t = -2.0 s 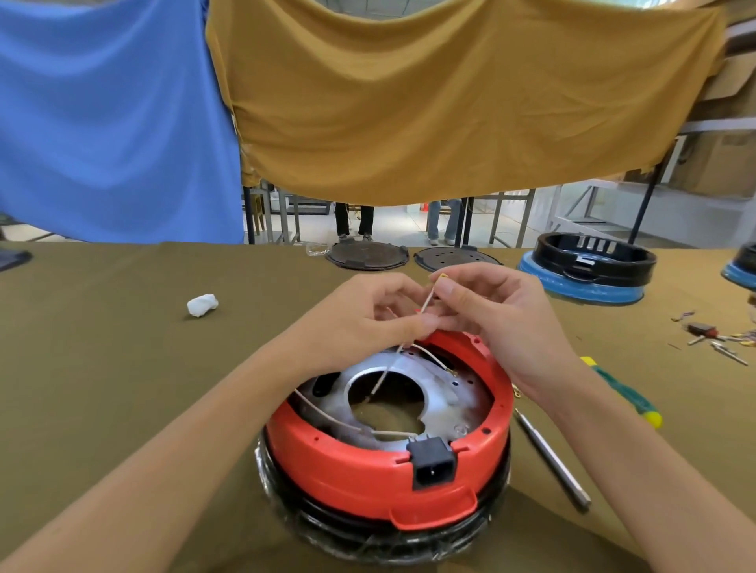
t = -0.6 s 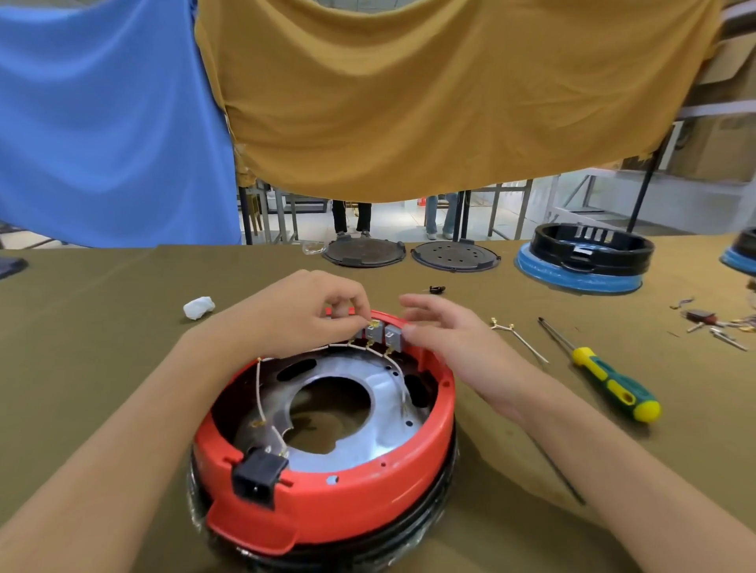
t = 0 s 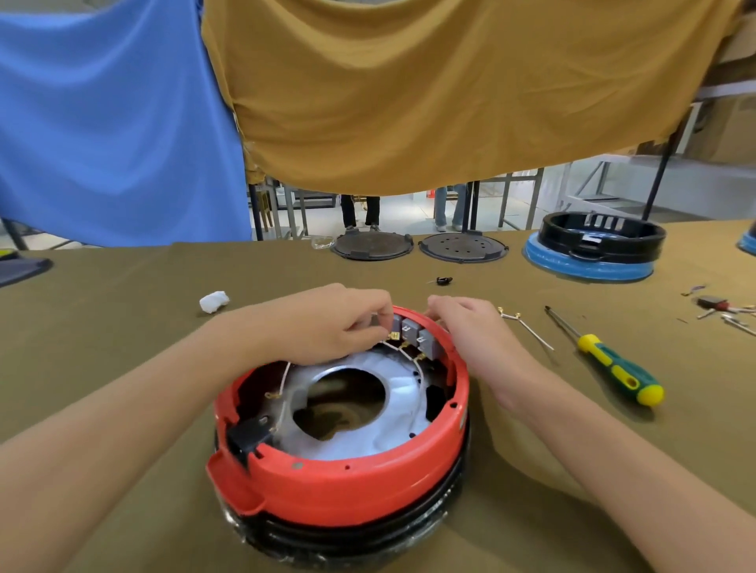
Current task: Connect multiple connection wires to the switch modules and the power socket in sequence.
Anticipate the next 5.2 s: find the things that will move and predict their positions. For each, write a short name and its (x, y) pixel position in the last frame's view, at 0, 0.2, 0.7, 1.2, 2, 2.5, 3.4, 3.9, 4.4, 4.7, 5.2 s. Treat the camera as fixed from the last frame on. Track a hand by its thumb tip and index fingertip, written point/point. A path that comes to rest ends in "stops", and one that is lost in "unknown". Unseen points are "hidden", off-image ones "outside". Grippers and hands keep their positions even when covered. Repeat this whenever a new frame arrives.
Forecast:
round red and black appliance housing: (343, 428) (341, 427) (341, 430) (341, 429) (340, 428) (338, 427) (338, 429) (337, 429) (338, 429) (348, 427) (367, 418)
long white wire with brass terminals: (391, 337) (407, 351) (407, 351) (363, 369) (356, 376) (361, 366) hidden hidden (357, 370) (364, 370) (380, 367)
left hand: (388, 329)/(386, 335) (400, 344)/(399, 348) (399, 345)/(392, 363) (407, 356)/(400, 367) (409, 353)/(412, 365) (414, 347)/(414, 361) (424, 351)/(417, 358) (419, 350)/(415, 360) (340, 292)/(348, 297) (308, 312)/(320, 318) (330, 311)/(351, 301)
right hand: (428, 301)/(431, 332) (428, 305)/(430, 340) (419, 302)/(415, 319) (418, 309)/(411, 318) (417, 313)/(412, 320) (416, 315)/(411, 321) (414, 313)/(409, 320) (415, 314)/(409, 319) (419, 313)/(409, 323) (418, 305)/(410, 310) (426, 316)/(418, 301)

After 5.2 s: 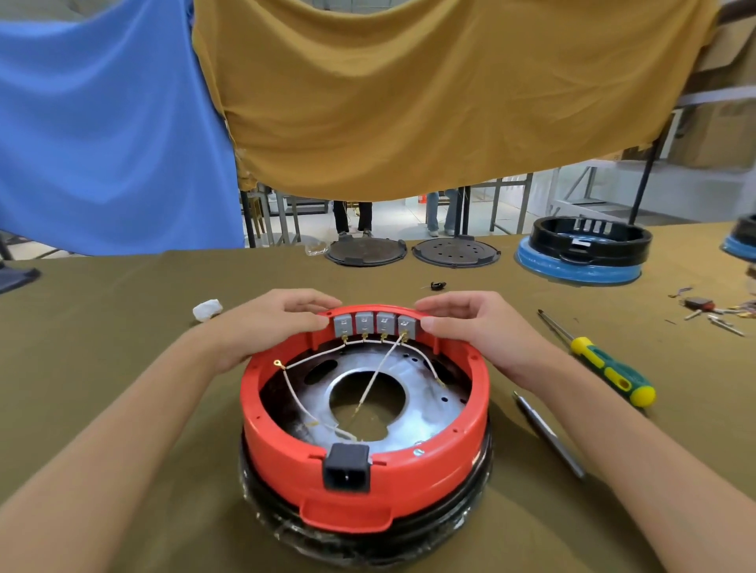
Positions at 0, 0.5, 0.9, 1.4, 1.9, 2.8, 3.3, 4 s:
round red and black appliance housing: (365, 425) (373, 429) (375, 437) (371, 436) (370, 434) (375, 439) (375, 440) (385, 442)
long white wire with brass terminals: (377, 373) (378, 374) (381, 386) stops
short white wire with brass terminals: hidden hidden hidden (498, 352) (505, 362) (460, 304) (450, 311) (409, 313)
left hand: (326, 319)/(347, 308) (316, 330)/(348, 305) (309, 334)/(350, 316) (307, 333)/(347, 313) (310, 331)/(349, 317) (332, 334)/(356, 320) (338, 332)/(359, 317) (348, 335)/(362, 320)
right hand: (421, 322)/(413, 307) (424, 342)/(400, 339) (413, 358)/(383, 355) (512, 288)/(498, 275) (493, 349)/(510, 350) (452, 290)/(444, 287) (436, 297)/(435, 287) (414, 317)/(411, 323)

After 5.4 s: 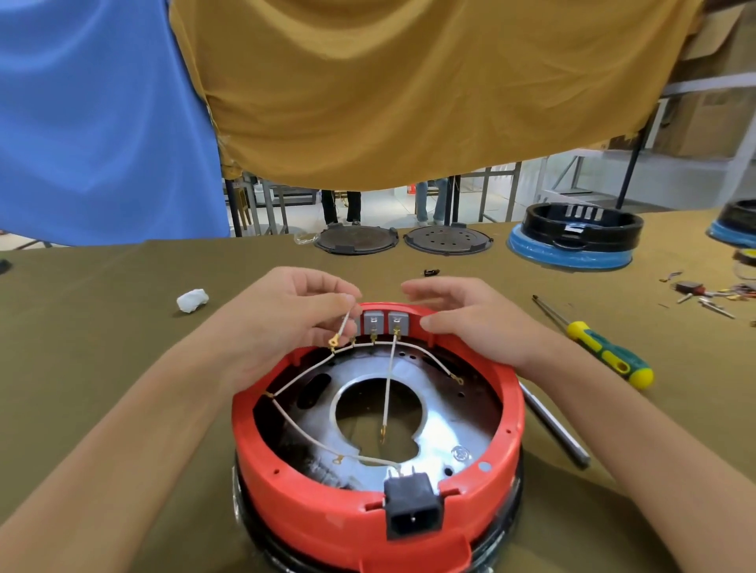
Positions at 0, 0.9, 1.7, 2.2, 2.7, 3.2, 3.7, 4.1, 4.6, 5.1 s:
round red and black appliance housing: (378, 437) (364, 441) (358, 451) (358, 451) (358, 451) (331, 448) (323, 453) (314, 439) stops
long white wire with brass terminals: (389, 384) (377, 384) (367, 385) (367, 385) (367, 385) (342, 384) (342, 392) (337, 381) stops
short white wire with brass terminals: (344, 324) (331, 323) (389, 312) (400, 309) (400, 309) (360, 336) (359, 341) (377, 346) (387, 347) (391, 348)
left hand: (354, 307)/(360, 305) (355, 321)/(358, 328) (391, 320)/(390, 336) (393, 311)/(394, 323) (394, 306)/(393, 319) (353, 327)/(349, 340) (355, 336)/(348, 347) (373, 341)/(370, 351) (380, 342)/(379, 352) (383, 345)/(381, 356)
right hand: (421, 319)/(398, 290) (425, 319)/(398, 304) (395, 312)/(390, 312) (398, 309)/(397, 304) (397, 305)/(397, 301) (417, 333)/(390, 309) (394, 330)/(377, 310) (397, 303)/(382, 309) (401, 330)/(378, 308) (400, 328)/(377, 306)

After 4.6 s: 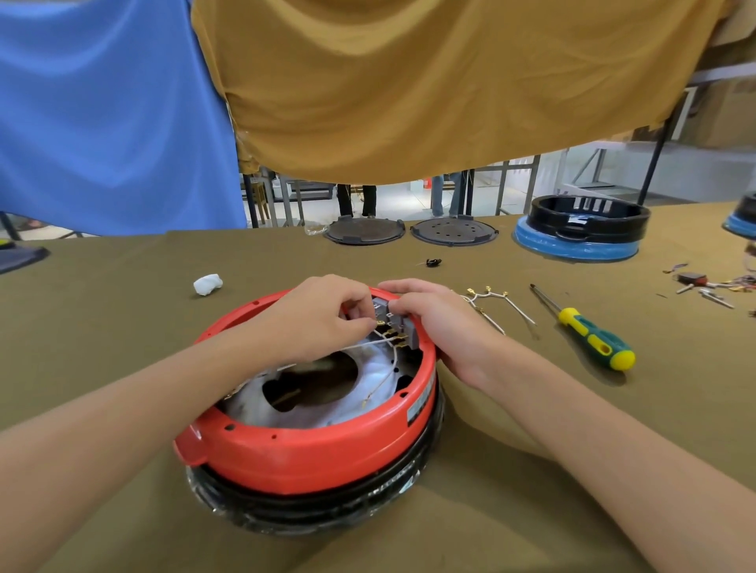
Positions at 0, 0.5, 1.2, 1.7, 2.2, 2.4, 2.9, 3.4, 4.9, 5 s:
round red and black appliance housing: (311, 404) (312, 405) (312, 406) (311, 405) (312, 406) (312, 406) (311, 406) (311, 408) (338, 389) (347, 382)
long white wire with brass terminals: (360, 344) (360, 344) (360, 344) (360, 344) (360, 344) (360, 344) (360, 344) (360, 344) (345, 337) (348, 329)
short white wire with brass terminals: (377, 324) (382, 325) (385, 326) (386, 324) (364, 334) (365, 335) (384, 320) (360, 338) (366, 314) (366, 305)
left hand: (372, 321)/(371, 329) (376, 324)/(373, 333) (382, 320)/(375, 333) (382, 321)/(380, 334) (382, 321)/(379, 332) (382, 324)/(377, 333) (380, 328)/(385, 329) (383, 326)/(380, 333) (297, 296)/(321, 278) (292, 295)/(319, 279)
right hand: (392, 310)/(372, 290) (392, 308)/(372, 288) (391, 308)/(371, 288) (392, 308)/(372, 290) (393, 308)/(372, 291) (392, 306)/(372, 288) (393, 308)/(373, 288) (393, 308)/(373, 290) (475, 288)/(475, 289) (475, 304)/(477, 302)

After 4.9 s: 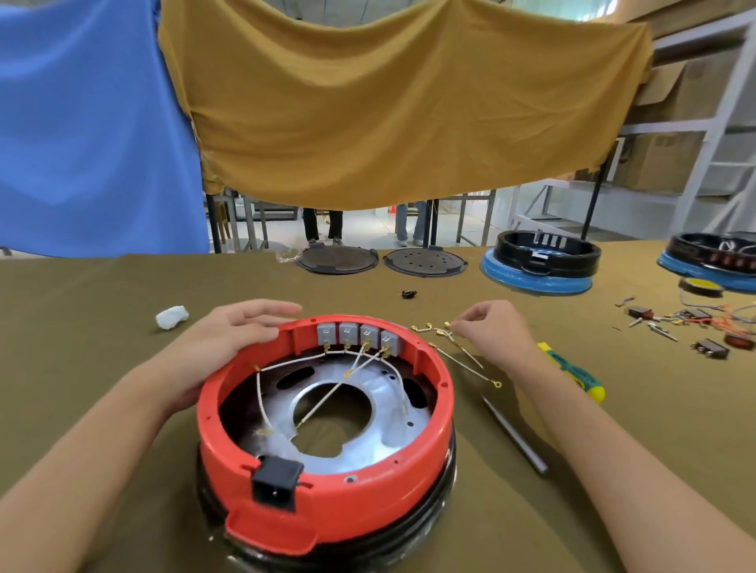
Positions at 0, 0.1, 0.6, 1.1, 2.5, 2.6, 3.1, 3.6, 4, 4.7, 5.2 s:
round red and black appliance housing: (325, 437) (334, 429) (334, 425) (336, 425) (355, 422) (347, 424) stops
branched white wire with brass terminals: (446, 334) (444, 333) (455, 328) (449, 331) (374, 265) (358, 279) (321, 317) (332, 315) (345, 301) (345, 304) (344, 316)
left hand: (277, 334)/(303, 315) (272, 333)/(301, 316) (273, 332)/(304, 319) (275, 332)/(304, 321) (282, 336)/(315, 325) (296, 314)/(306, 316) (313, 301)/(325, 297) (333, 328)/(338, 303) (328, 320)/(332, 308) (342, 334)/(354, 319) (334, 314)/(333, 296)
right hand: (454, 323)/(454, 324) (453, 339)/(455, 337) (469, 334)/(473, 347) (468, 320)/(467, 325) (398, 274)/(393, 280) (383, 283)/(380, 286) (350, 320)/(351, 321) (350, 310)/(347, 307) (361, 297)/(358, 301) (352, 310)/(345, 307) (355, 312)/(354, 306)

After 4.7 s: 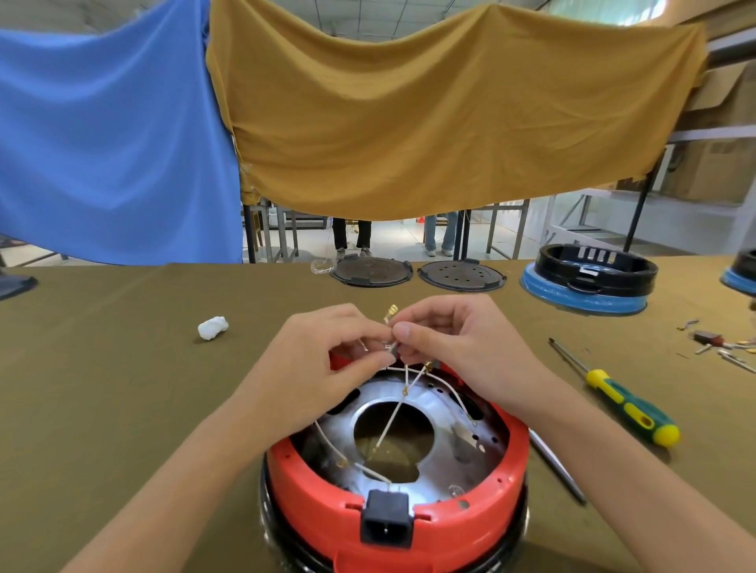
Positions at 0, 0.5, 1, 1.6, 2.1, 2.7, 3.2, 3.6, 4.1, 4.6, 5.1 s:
round red and black appliance housing: (396, 457) (396, 457) (396, 457) (396, 457) (412, 476) (411, 485) stops
branched white wire with brass terminals: (391, 325) (391, 338) (387, 331) (383, 337) (405, 329) (390, 375) (385, 384) (384, 382) stops
left hand: (388, 357)/(401, 341) (381, 337)/(380, 317) (374, 334)/(375, 320) (374, 343)/(378, 328) (328, 368)/(362, 358) (377, 371)/(379, 369) (379, 382)/(383, 385) (378, 377)/(379, 383) (380, 378)/(381, 384) (383, 380)/(383, 380) (376, 372)/(378, 370)
right hand: (399, 331)/(391, 328) (402, 334)/(400, 327) (398, 337)/(396, 310) (398, 340)/(393, 319) (415, 331)/(405, 321) (397, 377)/(389, 362) (400, 382)/(390, 365) (398, 377)/(390, 363) (398, 380)/(391, 364) (398, 376)/(393, 364) (396, 373)/(392, 362)

